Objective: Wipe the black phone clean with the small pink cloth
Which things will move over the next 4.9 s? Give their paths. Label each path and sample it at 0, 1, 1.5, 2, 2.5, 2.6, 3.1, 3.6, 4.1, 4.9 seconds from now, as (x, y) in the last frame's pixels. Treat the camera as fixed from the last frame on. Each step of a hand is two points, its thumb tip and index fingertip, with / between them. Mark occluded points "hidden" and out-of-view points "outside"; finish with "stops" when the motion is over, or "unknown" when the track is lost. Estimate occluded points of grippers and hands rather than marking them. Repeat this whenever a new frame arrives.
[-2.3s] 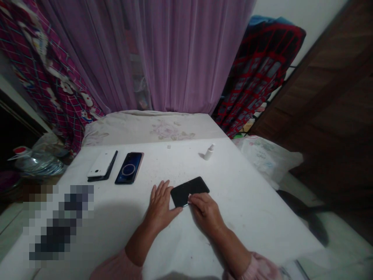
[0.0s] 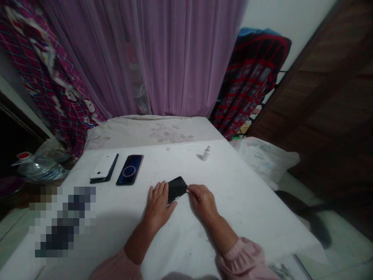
black phone: (172, 192) (173, 190) (176, 192) (176, 194) (177, 194) (178, 194) (183, 193) stops
small pink cloth: (188, 189) (185, 182) (190, 184) (187, 179) (174, 185) (184, 184) (172, 186) (194, 182) (197, 189) (194, 181)
left hand: (171, 200)/(168, 184) (174, 198)/(175, 182) (176, 199)/(176, 182) (167, 204)/(163, 185) (169, 204)/(165, 186) (169, 204)/(165, 186) (174, 203)/(169, 185) stops
right hand: (192, 191)/(186, 189) (188, 182)/(183, 181) (193, 185)/(187, 184) (192, 181)/(187, 178) (177, 186)/(173, 186) (186, 183)/(182, 184) (175, 185)/(171, 186) (198, 182)/(192, 182) (201, 194)/(194, 192) (198, 183)/(192, 181)

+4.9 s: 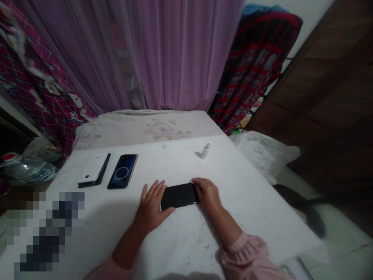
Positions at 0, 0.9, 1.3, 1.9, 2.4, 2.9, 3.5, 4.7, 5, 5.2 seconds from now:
small pink cloth: (192, 181) (199, 195) (188, 183) (175, 186) (183, 183) (187, 186) (180, 196) (173, 201) (196, 195) (178, 200)
right hand: (196, 183)/(190, 181) (204, 198)/(198, 194) (190, 186)/(185, 184) (178, 189)/(172, 187) (186, 187)/(180, 184) (190, 190)/(183, 188) (181, 203)/(175, 199) (173, 208)/(169, 207) (198, 202)/(192, 199) (180, 206)/(175, 205)

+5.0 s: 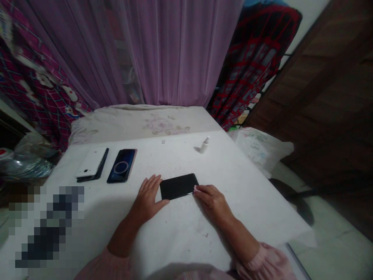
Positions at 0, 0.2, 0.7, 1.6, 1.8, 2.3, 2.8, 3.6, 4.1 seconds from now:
small pink cloth: (195, 188) (178, 193) (205, 187) (197, 188) (192, 175) (172, 179) (189, 175) (197, 173) (199, 189)
right hand: (197, 194)/(191, 192) (180, 198)/(175, 197) (210, 190)/(204, 188) (202, 190)/(195, 186) (195, 176)/(189, 175) (175, 179)/(170, 180) (192, 175)/(187, 175) (201, 173)/(197, 171) (204, 192)/(198, 189)

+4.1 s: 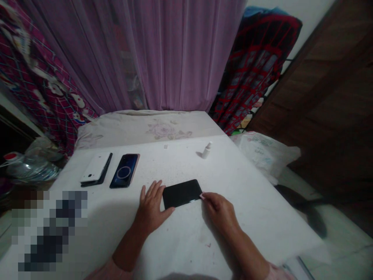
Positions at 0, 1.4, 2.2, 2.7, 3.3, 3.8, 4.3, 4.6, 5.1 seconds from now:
small pink cloth: (202, 196) (199, 181) (200, 187) (195, 176) (188, 179) (186, 178) (190, 175) (185, 178) (180, 177)
left hand: (170, 205)/(166, 187) (177, 194)/(175, 177) (179, 194)/(174, 178) (179, 194)/(174, 179) (174, 196)/(169, 180) (174, 197)/(169, 180) (172, 197)/(167, 180) stops
right hand: (207, 199)/(201, 196) (203, 182)/(197, 181) (204, 191)/(198, 187) (199, 177)/(194, 175) (192, 188)/(184, 181) (189, 183)/(183, 177) (193, 181)/(186, 175) (189, 183)/(182, 177) (184, 181)/(178, 176)

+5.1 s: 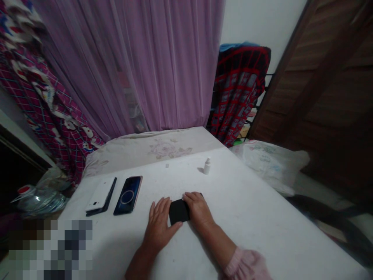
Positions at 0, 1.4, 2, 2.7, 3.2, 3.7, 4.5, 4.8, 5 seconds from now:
small pink cloth: (184, 197) (177, 202) (202, 200) (204, 202) (207, 211) (184, 217) (200, 211) (203, 202) (199, 193)
right hand: (188, 201)/(181, 196) (178, 202)/(176, 203) (207, 205)/(201, 200) (207, 205)/(202, 203) (211, 213)/(205, 210) (185, 223)/(182, 223) (202, 215)/(198, 216) (205, 203)/(202, 203) (201, 193)/(198, 193)

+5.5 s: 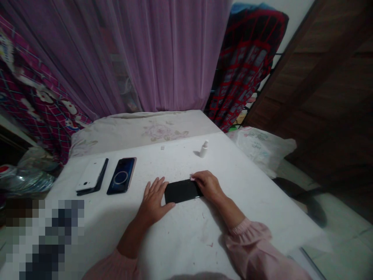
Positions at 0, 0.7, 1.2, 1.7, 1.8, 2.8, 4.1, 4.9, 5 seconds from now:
black phone: (183, 191) (185, 191) (184, 191) (184, 192) (184, 191) (183, 191) (180, 199) (173, 205) (173, 205)
small pink cloth: (192, 178) (196, 178) (195, 177) (192, 183) (193, 188) (193, 188) (191, 193) (179, 184) (179, 181)
left hand: (171, 202)/(168, 183) (172, 201)/(168, 183) (171, 202)/(167, 183) (176, 200)/(175, 182) (176, 200)/(175, 182) (179, 192)/(181, 183) (179, 206)/(176, 193) (184, 222)/(170, 197) (184, 222)/(170, 196)
right hand: (196, 178)/(191, 177) (199, 178)/(194, 178) (198, 177)/(192, 178) (195, 186)/(190, 185) (196, 191)/(190, 191) (194, 184)/(192, 185) (194, 197)/(188, 193) (180, 183)/(178, 185) (179, 180)/(178, 181)

